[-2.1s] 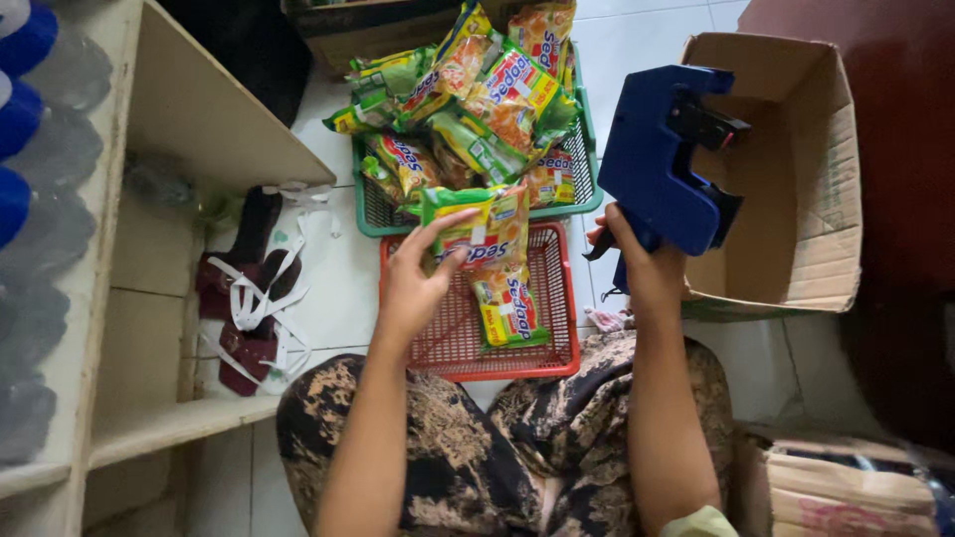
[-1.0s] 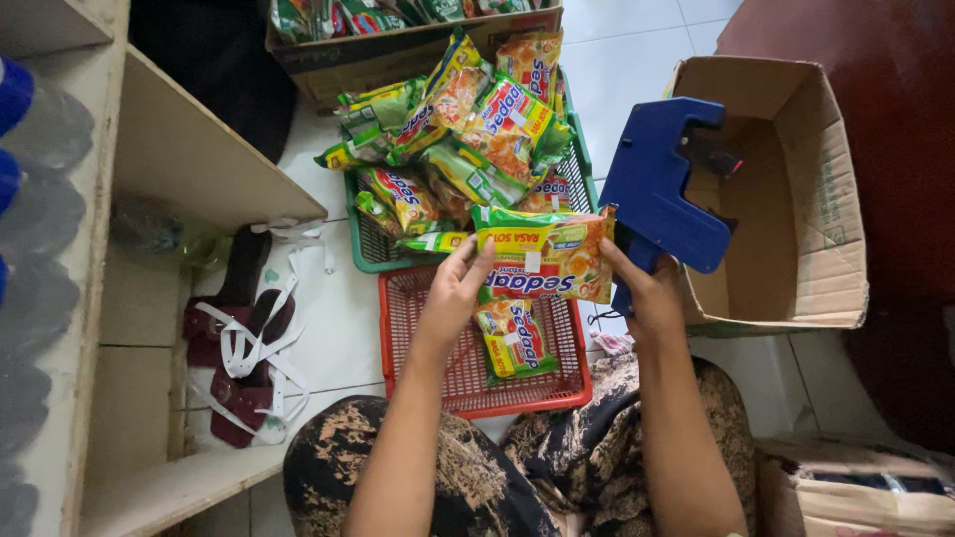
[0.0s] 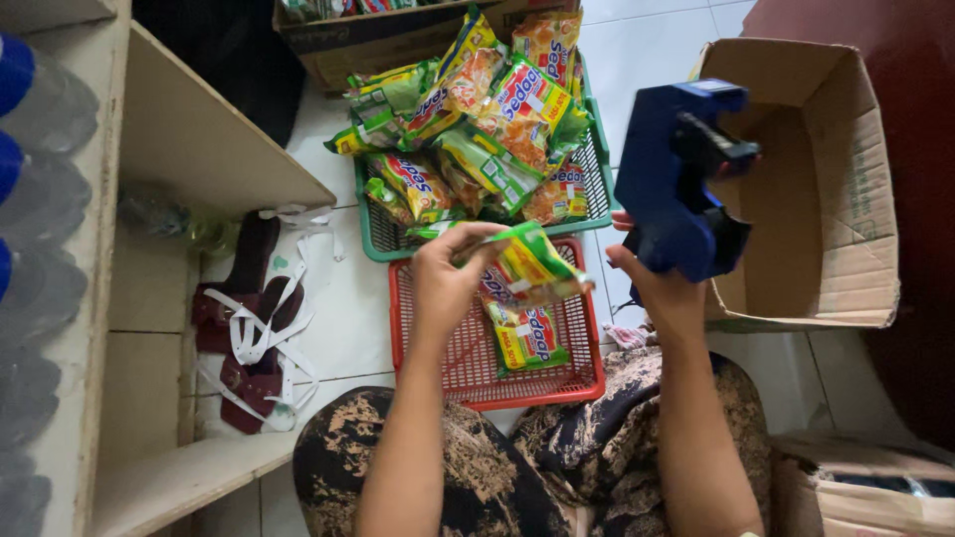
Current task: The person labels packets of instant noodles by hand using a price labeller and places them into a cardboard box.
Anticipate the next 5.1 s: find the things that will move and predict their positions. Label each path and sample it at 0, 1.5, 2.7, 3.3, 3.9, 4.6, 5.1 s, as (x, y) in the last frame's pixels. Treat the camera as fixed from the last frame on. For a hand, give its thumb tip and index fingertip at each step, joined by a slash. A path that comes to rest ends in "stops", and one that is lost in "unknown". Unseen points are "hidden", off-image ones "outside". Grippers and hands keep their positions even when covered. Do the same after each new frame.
blue price labeller: (675, 182) (602, 216) (649, 193) (654, 191) (627, 199) (639, 186) (643, 189)
Sedaap instant noodle packet: (525, 268) (474, 201) (510, 314) (534, 336) stops
Sedaap instant noodle packet: (521, 107) (521, 107) (521, 107) (521, 107) (521, 107) (516, 223) (543, 252)
left hand: (501, 242)/(503, 228) (417, 209)/(425, 217) (489, 272)/(493, 264) (471, 231)/(472, 220) (501, 175)/(466, 153) (451, 216)/(450, 207) (480, 224)/(485, 215)
right hand: (608, 252)/(627, 214) (566, 273)/(567, 267) (611, 249)/(615, 248) (612, 245)/(614, 243) (595, 245)/(604, 246) (601, 235)/(599, 232) (601, 250)/(612, 229)

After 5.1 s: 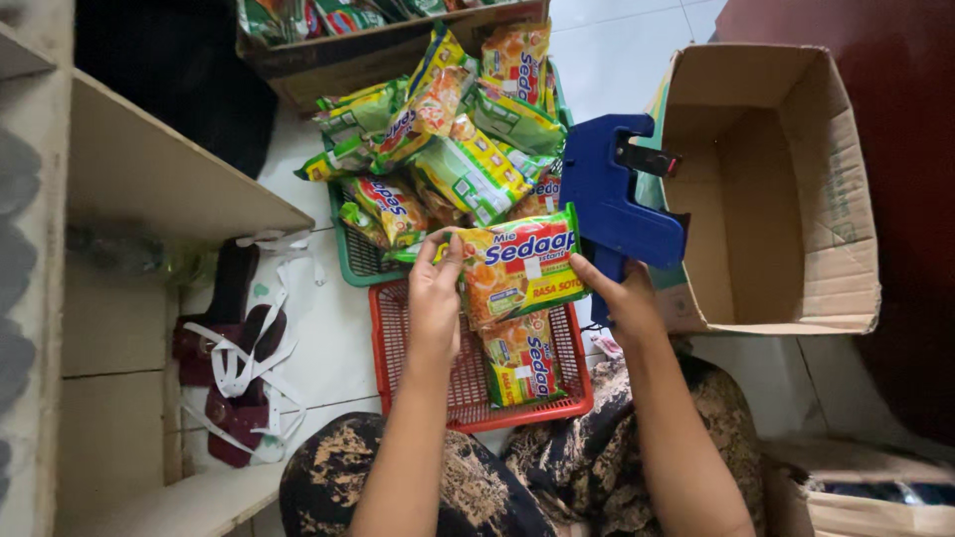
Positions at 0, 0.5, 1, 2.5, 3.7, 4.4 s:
blue price labeller: (619, 198) (640, 198) (643, 196) (564, 234) (595, 214) (627, 203)
Sedaap instant noodle packet: (521, 267) (526, 260) (529, 270) (448, 217) (460, 225) (499, 245)
left hand: (455, 241)/(459, 231) (490, 252)/(472, 228) (485, 257)/(477, 239) (408, 231)/(420, 224) (410, 234)/(420, 222) (471, 254)/(463, 236)
right hand: (579, 262)/(591, 238) (589, 250)/(603, 230) (587, 250)/(609, 226) (535, 292)/(553, 279) (539, 273)/(549, 265) (555, 267)/(571, 252)

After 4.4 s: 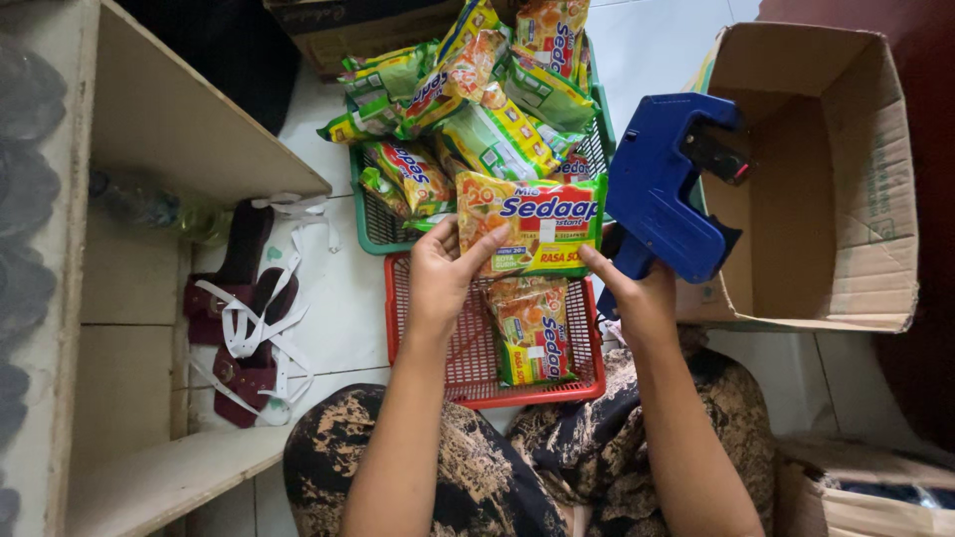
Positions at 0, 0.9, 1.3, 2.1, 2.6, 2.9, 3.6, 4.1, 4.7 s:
blue price labeller: (667, 188) (682, 179) (666, 183) (651, 184) (642, 180) (667, 177) (682, 175) (671, 146) (678, 146)
Sedaap instant noodle packet: (530, 225) (549, 341) (548, 351) stops
Sedaap instant noodle packet: (497, 140) (497, 140) (497, 140) (483, 180) (535, 212) (543, 218) (540, 225) (529, 199) (529, 197)
left hand: (500, 233)/(491, 214) (553, 327)/(544, 305) (515, 222)/(504, 177) (448, 210)/(443, 186) (466, 234)/(478, 220) (491, 224)/(491, 221) (488, 215)/(491, 199) (469, 194)/(483, 179) (465, 190)/(480, 178)
right hand: (585, 251)/(602, 237) (613, 236)/(621, 227) (601, 243)/(607, 234) (597, 239)/(601, 220) (593, 246)/(612, 224) (614, 243)/(637, 214) (609, 229)/(621, 209) (601, 205)/(618, 179) (608, 209)/(627, 187)

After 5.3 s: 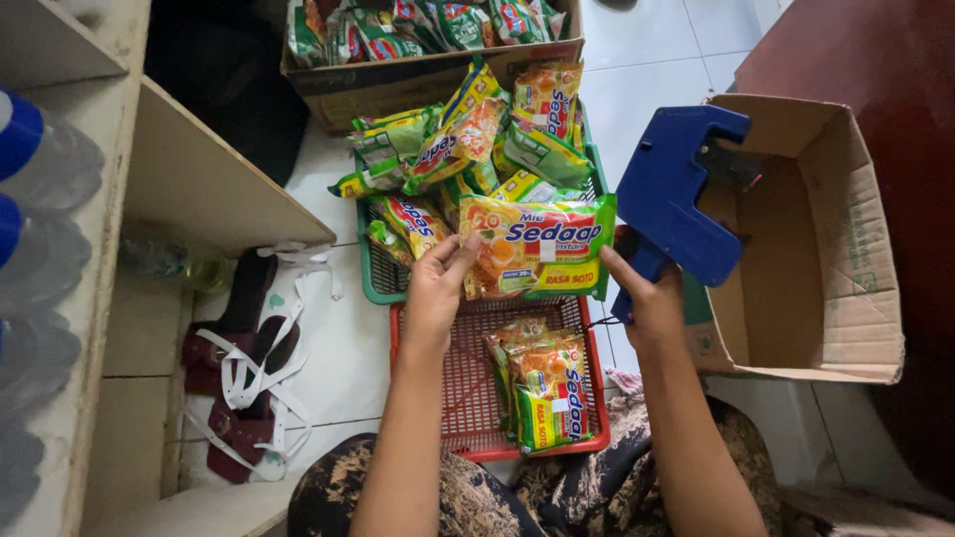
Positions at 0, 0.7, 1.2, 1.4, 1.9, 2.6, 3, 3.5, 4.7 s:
blue price labeller: (675, 197) (565, 241) (541, 260) (556, 239) (665, 196) (661, 201) (677, 197) (671, 195) (669, 204)
Sedaap instant noodle packet: (536, 246) (452, 212) (450, 218) (462, 207) (557, 327) stops
Sedaap instant noodle packet: (530, 188) (530, 188) (530, 188) (530, 188) (530, 188) (530, 188) (548, 208) (544, 257) (561, 250)
left hand: (473, 238)/(485, 234) (420, 226)/(432, 219) (422, 228)/(435, 223) (427, 227)/(438, 224) (545, 330)/(557, 298) (515, 261)/(524, 219) (516, 253)/(499, 216) (472, 250)/(476, 236) (522, 274)/(486, 234)
right hand: (607, 255)/(624, 234) (533, 301)/(536, 292) (518, 303)/(520, 289) (535, 299)/(540, 284) (618, 250)/(620, 249) (615, 253)/(625, 243) (626, 246)/(627, 243) (625, 243)/(628, 228) (610, 249)/(615, 232)

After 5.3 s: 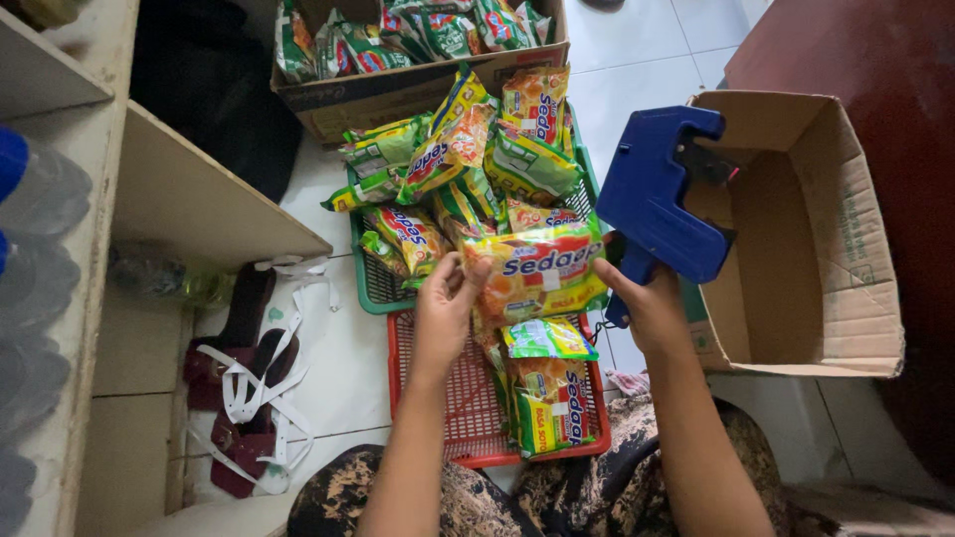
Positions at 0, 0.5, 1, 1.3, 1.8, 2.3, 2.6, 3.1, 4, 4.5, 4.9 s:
blue price labeller: (660, 197) (660, 201) (659, 203) (647, 211) (526, 272) (550, 256) (646, 210) (651, 206) (648, 205) (638, 204) (624, 208)
Sedaap instant noodle packet: (534, 272) (543, 281) (534, 276) (481, 241) (434, 229) (453, 233) (530, 280) (568, 330) stops
Sedaap instant noodle packet: (469, 204) (469, 204) (469, 204) (469, 204) (469, 204) (469, 204) (469, 204) (469, 204) (473, 226) (495, 278) (501, 266)
left hand: (481, 263)/(484, 256) (498, 271)/(498, 266) (476, 259)/(483, 259) (422, 243)/(435, 237) (390, 240)/(408, 236) (412, 240)/(428, 238) (507, 288)/(515, 265) (573, 338)/(565, 307) (471, 255)/(479, 237) (444, 243)/(448, 240) (475, 250)/(470, 235)
right hand: (598, 264)/(614, 239) (601, 265)/(619, 233) (603, 252)/(614, 238) (601, 265)/(599, 267) (516, 323)/(524, 302) (542, 315)/(547, 295) (606, 267)/(614, 260) (606, 264)/(612, 254) (606, 257)/(610, 253) (587, 263)/(598, 256) (572, 277)/(583, 255)

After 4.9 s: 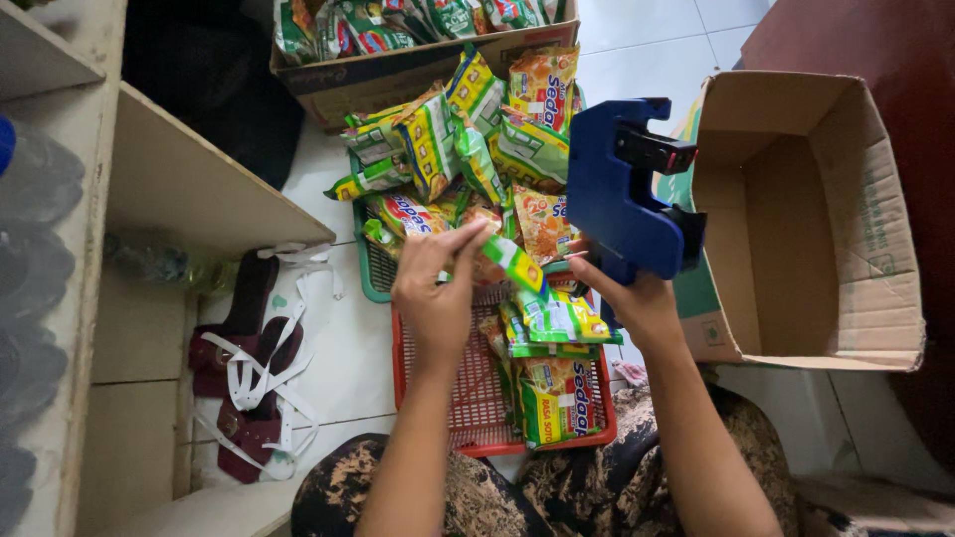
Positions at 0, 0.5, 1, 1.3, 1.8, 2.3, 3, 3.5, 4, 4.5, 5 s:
blue price labeller: (630, 194) (618, 199) (646, 188) (674, 185) (631, 193) (663, 194) (691, 188) (644, 199) (534, 249) (542, 241) (624, 199)
Sedaap instant noodle packet: (495, 254) (501, 268) (524, 232) (542, 236) (520, 273) (530, 274) (531, 265) (476, 224) (435, 210) (436, 216) (460, 308)
left hand: (474, 236)/(469, 221) (437, 228)/(437, 234) (428, 230)/(432, 245) (450, 235)/(452, 251) (469, 234)/(470, 220) (469, 233)/(475, 235) (472, 242)/(480, 240) (417, 227)/(425, 217) (395, 220)/(406, 217) (400, 221)/(409, 210) (470, 285)/(461, 283)
right hand: (575, 265)/(586, 242) (564, 275)/(575, 243) (597, 261)/(596, 241) (603, 254)/(615, 229) (575, 271)/(593, 243) (593, 255)/(613, 230) (614, 244)/(623, 232) (585, 263)/(595, 248) (519, 304)/(531, 297) (528, 298)/(542, 292) (586, 258)/(596, 249)

